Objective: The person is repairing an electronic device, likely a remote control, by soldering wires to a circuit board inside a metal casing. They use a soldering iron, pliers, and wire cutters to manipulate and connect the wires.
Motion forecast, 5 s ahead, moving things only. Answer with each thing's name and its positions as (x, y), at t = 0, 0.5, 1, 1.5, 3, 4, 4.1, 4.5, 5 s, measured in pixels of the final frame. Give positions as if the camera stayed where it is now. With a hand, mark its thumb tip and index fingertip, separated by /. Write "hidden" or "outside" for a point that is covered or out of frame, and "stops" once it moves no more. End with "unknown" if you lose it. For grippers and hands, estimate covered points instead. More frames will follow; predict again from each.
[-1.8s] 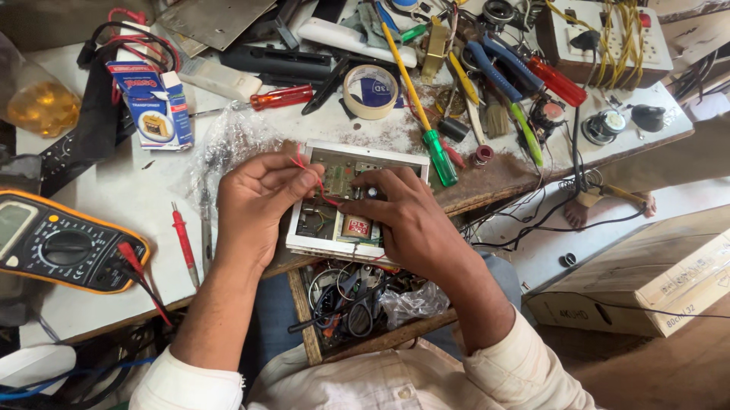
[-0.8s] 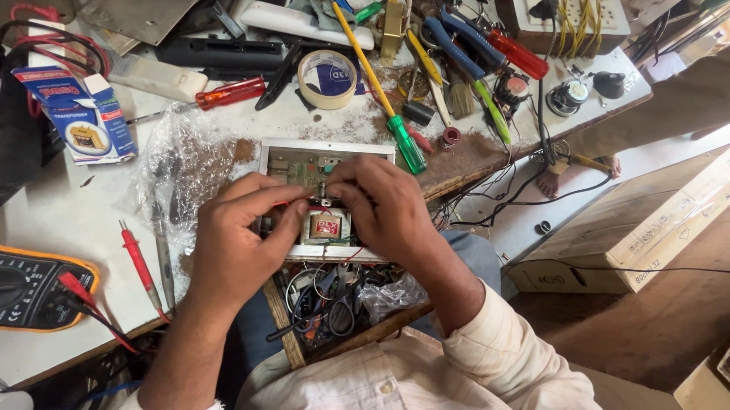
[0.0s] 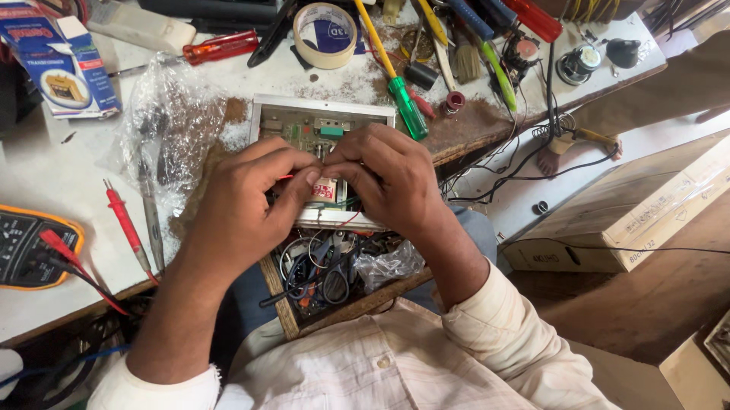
red transformer wires: (303, 175) (307, 185) (277, 194) (272, 209) (304, 253) (330, 246) (334, 248) (340, 250) (315, 244)
red and yellow handled wire cutters: hidden hidden hidden hidden (389, 273) (450, 249) (412, 275) (388, 267) (384, 272)
left hand: (316, 176)/(316, 168) (323, 179)/(319, 170) (319, 174)/(314, 171) (315, 174)/(314, 171) (350, 219)/(347, 210) (371, 233)/(371, 225) (371, 233)/(373, 221) (374, 232)/(367, 222) (371, 240)/(354, 235)
right hand: (332, 163)/(336, 160) (339, 167)/(349, 165) (408, 204)/(415, 212) (342, 244)/(334, 225) (382, 292)/(373, 234) (420, 263)/(418, 228) (394, 279)/(396, 236) (380, 283)/(383, 234) (377, 285)/(382, 236)

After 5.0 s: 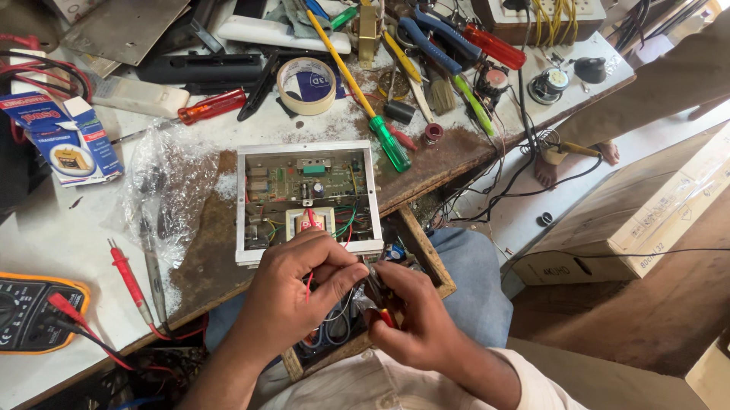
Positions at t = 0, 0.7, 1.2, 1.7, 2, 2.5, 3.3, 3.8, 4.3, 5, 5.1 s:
red transformer wires: (310, 282) (358, 259) (365, 267) (359, 261) (365, 258) (365, 266) (374, 266) (370, 266) (344, 270) (341, 226) (348, 223)
red and yellow handled wire cutters: (382, 303) (384, 307) (402, 309) (399, 307) (391, 313) (388, 317) (387, 315) (385, 314) (379, 311) (388, 296) (388, 296)
left hand: (364, 273)/(347, 270) (345, 266)/(341, 226) (367, 275)/(358, 259) (350, 279)/(363, 237) (356, 267)/(355, 255) (356, 277)/(360, 261) (370, 276)/(369, 263) (367, 278)/(366, 265) (365, 279)/(355, 280) (332, 245)/(351, 214) (338, 245)/(352, 215)
right hand: (377, 317)/(377, 267) (376, 327)/(360, 282) (388, 332)/(371, 273) (389, 333)/(362, 283) (375, 338)/(366, 269) (371, 343)/(350, 283) (374, 327)/(386, 272) (374, 326)/(371, 275) (371, 316)/(374, 266) (421, 261)/(404, 251) (438, 167)/(429, 149)

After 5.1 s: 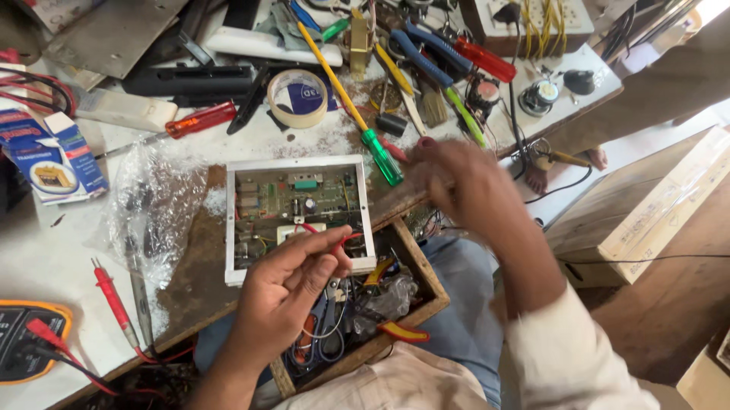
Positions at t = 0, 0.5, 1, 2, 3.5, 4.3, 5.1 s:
red transformer wires: (341, 239) (334, 244) (335, 229) (382, 210) (339, 201) (339, 207) (338, 213)
small round flux tin: (386, 97) (385, 91) (400, 88) (394, 193) stops
yellow soldering iron: (566, 158) (566, 158) (566, 158) (566, 158) (616, 217) (496, 219) (491, 220)
left hand: (331, 263)/(345, 231) (346, 266)/(357, 242) (319, 248)/(332, 221) (382, 220)/(377, 213) (361, 204)/(353, 204) (358, 210)/(349, 211) (357, 220)/(348, 219)
right hand: (431, 180)/(422, 162) (396, 114)/(389, 82) (407, 113)/(404, 72) (434, 206)/(426, 178) (620, 230)/(638, 227) (474, 244)/(522, 243) (470, 247)/(519, 245)

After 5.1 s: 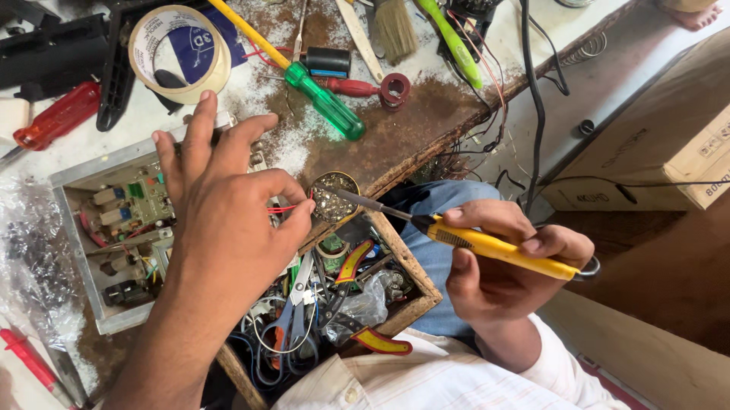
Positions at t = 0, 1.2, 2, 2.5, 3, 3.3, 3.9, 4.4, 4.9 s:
red transformer wires: (283, 210) (285, 203) (300, 202) (292, 205) (280, 208) (285, 209) (252, 205) (278, 187) (254, 203)
small round flux tin: (334, 196) (334, 196) (334, 196) (349, 201) (326, 210) (327, 213) (347, 171) stops
yellow soldering iron: (470, 239) (506, 235) (451, 226) (407, 166) (402, 167) (398, 181) (445, 144) (593, 176) (463, 42)
left hand: (311, 213)/(297, 215) (289, 204)/(284, 194) (293, 206)/(288, 199) (300, 214)/(285, 213) (306, 202)/(289, 205) (308, 202)/(293, 203) (276, 188)/(267, 182) (280, 192)/(268, 174) (277, 223)/(250, 188)
right hand: (458, 244)/(529, 243) (484, 244)/(552, 244) (420, 249)/(427, 238) (320, 233)/(386, 197) (312, 238)/(374, 211) (316, 241)/(374, 228) (396, 182)/(423, 164) (566, 178)/(578, 136) (403, 106)/(439, 63)

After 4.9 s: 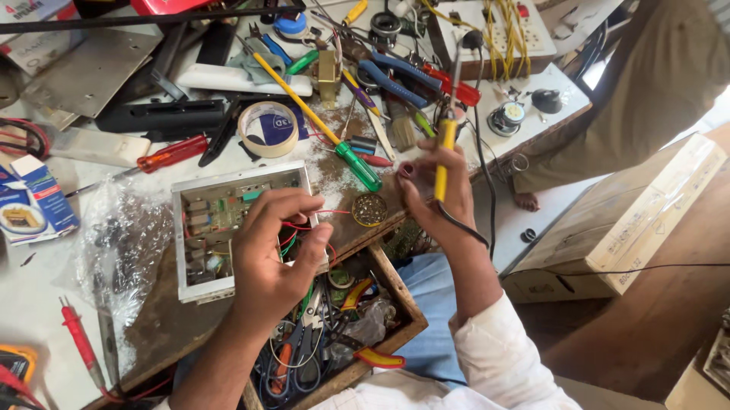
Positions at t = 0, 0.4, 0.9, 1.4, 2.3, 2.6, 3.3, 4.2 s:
yellow soldering iron: (445, 142) (477, 251) (449, 317) (479, 258) (485, 132) (496, 108) (506, 97) (510, 101)
small red solder spool: (406, 171) (393, 304) (373, 347) (409, 292) (380, 259) hidden hidden hidden
left hand: (330, 227)/(319, 201) (383, 327)/(386, 286) (368, 363)/(386, 352) (419, 319)/(443, 280) (400, 266)/(391, 256) (394, 219)/(385, 204) (375, 122)/(375, 122) (416, 134)/(417, 138)
right hand: (405, 178)/(431, 151) (395, 321)/(468, 285) (402, 355)/(454, 351) (433, 298)/(486, 282) (432, 163)/(469, 142) (450, 135)/(478, 108) (461, 124)/(488, 95) (473, 119)/(494, 94)

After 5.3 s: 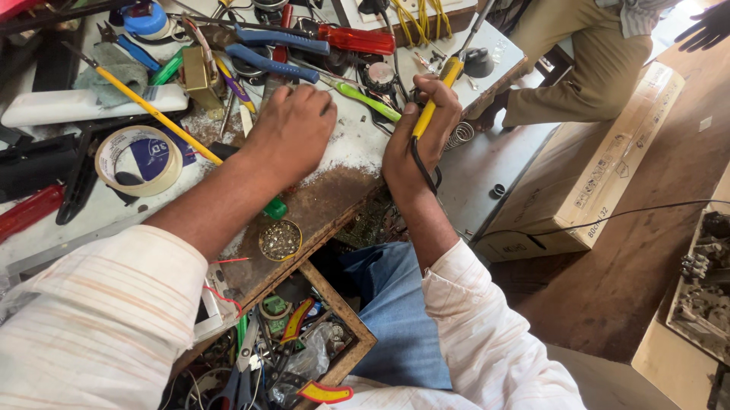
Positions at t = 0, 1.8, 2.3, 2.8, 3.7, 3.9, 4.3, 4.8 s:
red transformer wires: (224, 277) (224, 277) (224, 277) (224, 277) (254, 254) (259, 250) (161, 323) (161, 308)
yellow soldering iron: (445, 83) (441, 188) (438, 187) (446, 188) (464, 264) (452, 274) (428, 292) (370, 341)
right hand: (416, 100)/(425, 74) (434, 191)/(472, 187) (436, 189)/(471, 187) (448, 195)/(488, 187) (472, 267)/(522, 263) (463, 283)/(515, 272) (437, 303)/(489, 291) (368, 338)/(422, 345)

